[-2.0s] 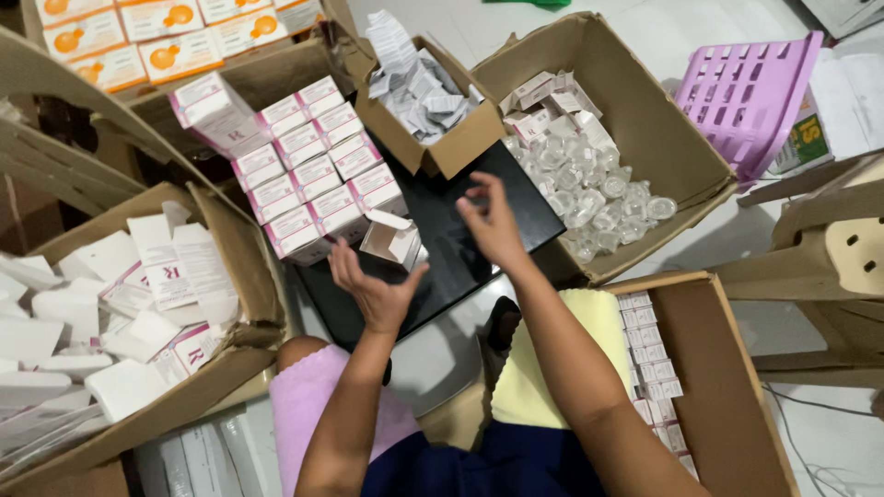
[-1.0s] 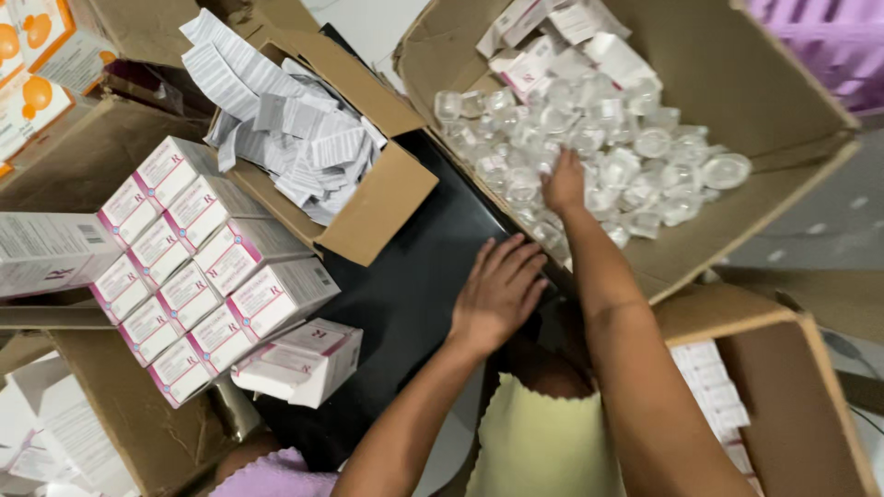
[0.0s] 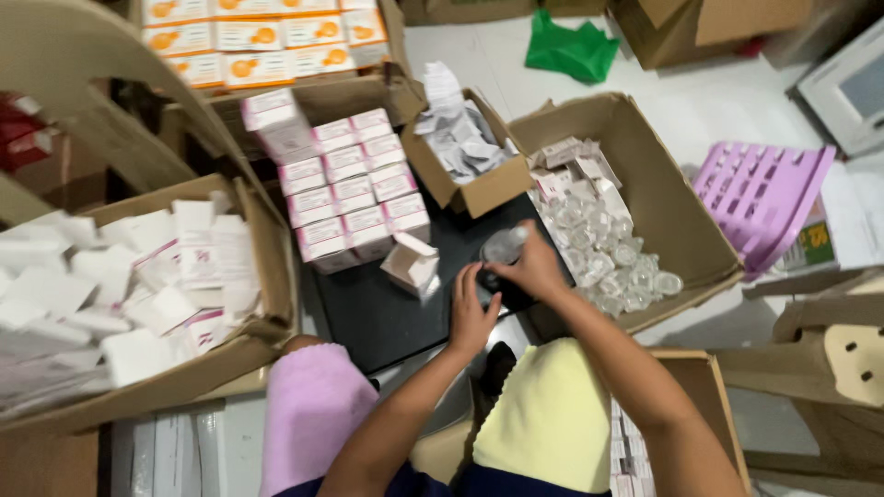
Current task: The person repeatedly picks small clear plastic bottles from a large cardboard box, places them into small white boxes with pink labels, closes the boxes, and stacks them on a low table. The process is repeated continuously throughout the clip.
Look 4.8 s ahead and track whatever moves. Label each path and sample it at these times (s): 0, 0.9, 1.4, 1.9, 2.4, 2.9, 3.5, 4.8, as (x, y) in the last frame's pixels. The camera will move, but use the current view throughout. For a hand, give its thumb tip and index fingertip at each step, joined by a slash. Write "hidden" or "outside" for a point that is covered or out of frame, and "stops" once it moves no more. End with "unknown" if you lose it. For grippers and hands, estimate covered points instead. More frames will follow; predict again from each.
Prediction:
small clear plastic bottle: (503, 248) (434, 290) (435, 293) (433, 299) (449, 283) (467, 277) (491, 274) (443, 291)
folded paper leaflet: hidden hidden (517, 148) (458, 273) (466, 261) (455, 268) (501, 278) (421, 302)
left hand: (497, 294)/(479, 265) (459, 317)/(445, 288) (452, 306)/(438, 285) (448, 292)/(448, 277) (479, 331)/(451, 290) (486, 327)/(466, 288) (492, 293)/(477, 257) (440, 305)/(409, 270)
right hand: (490, 268)/(517, 232) (492, 177)/(485, 170) (516, 159)/(514, 151) (467, 276)/(466, 258) (490, 261)/(488, 252) (487, 265)/(476, 256) (510, 268)/(506, 260) (439, 319)/(446, 282)

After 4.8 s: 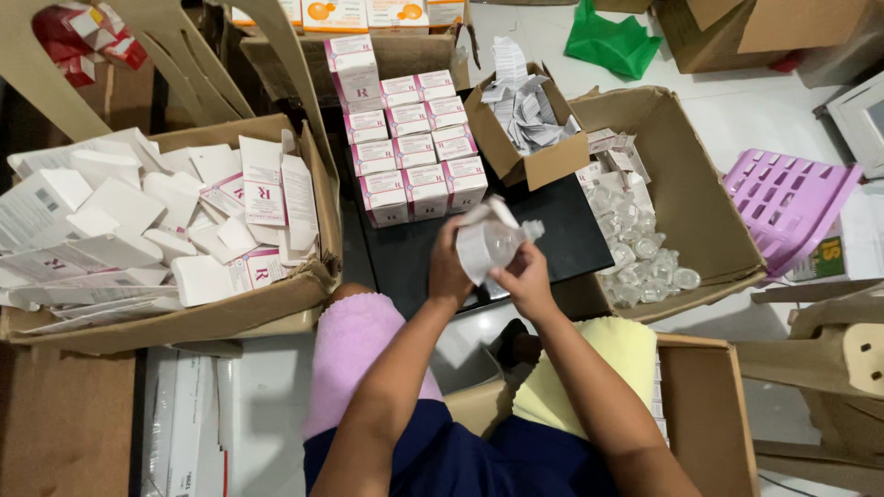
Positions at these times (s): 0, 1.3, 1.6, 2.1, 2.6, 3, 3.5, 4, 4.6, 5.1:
small white box with pink label: (483, 221) (493, 251) (487, 239) (490, 243) (487, 239) (481, 242) (485, 238) (409, 57) (394, 56) (403, 67)
left hand: (491, 259)/(466, 220) (479, 277)/(480, 221) (482, 269)/(472, 214) (478, 267)/(471, 216) (487, 252)/(472, 218) (490, 260)/(473, 223) (486, 265)/(470, 216) (347, 100)/(339, 61) (359, 98)/(355, 58) (553, 231)/(565, 200)
right hand: (492, 270)/(501, 236) (489, 265)/(494, 233) (482, 245)/(484, 223) (500, 271)/(480, 263) (514, 227)/(521, 211) (481, 243)/(487, 225) (483, 260)/(489, 235) (432, 71)/(423, 38) (418, 76)/(410, 29) (591, 175)/(603, 146)

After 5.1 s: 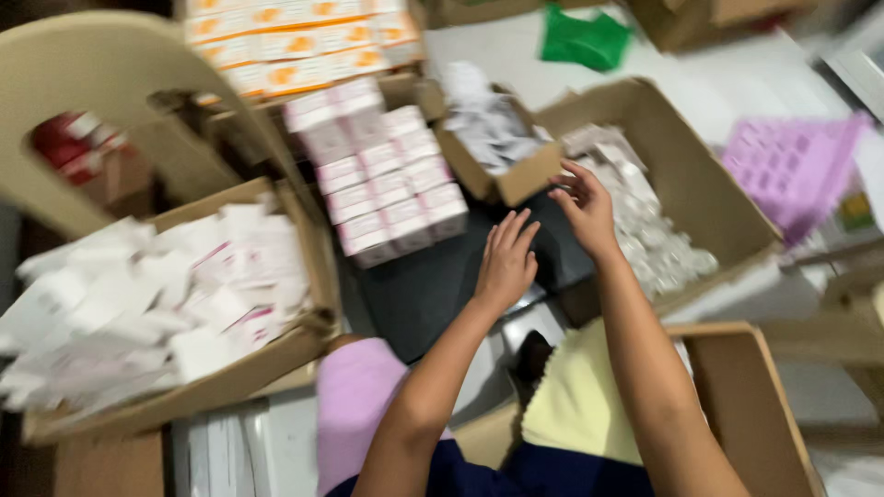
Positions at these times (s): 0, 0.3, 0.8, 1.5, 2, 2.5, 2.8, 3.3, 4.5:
small clear plastic bottle: hidden hidden hidden (590, 269) (529, 245) (444, 290) (447, 289) stops
left hand: (529, 255)/(535, 223) (580, 263)/(587, 239) (583, 268)/(574, 261) (589, 262)/(582, 248) (541, 279)/(509, 245) (457, 296)/(430, 270) (459, 300)/(440, 269) (461, 308)/(437, 267) (491, 179)/(494, 168)
right hand: (557, 193)/(563, 163) (637, 217)/(640, 202) (565, 264)/(579, 246) (597, 239)/(596, 240) (550, 267)/(550, 236) (449, 304)/(442, 276) (455, 304)/(446, 274) (478, 276)/(466, 260) (527, 227)/(525, 221)

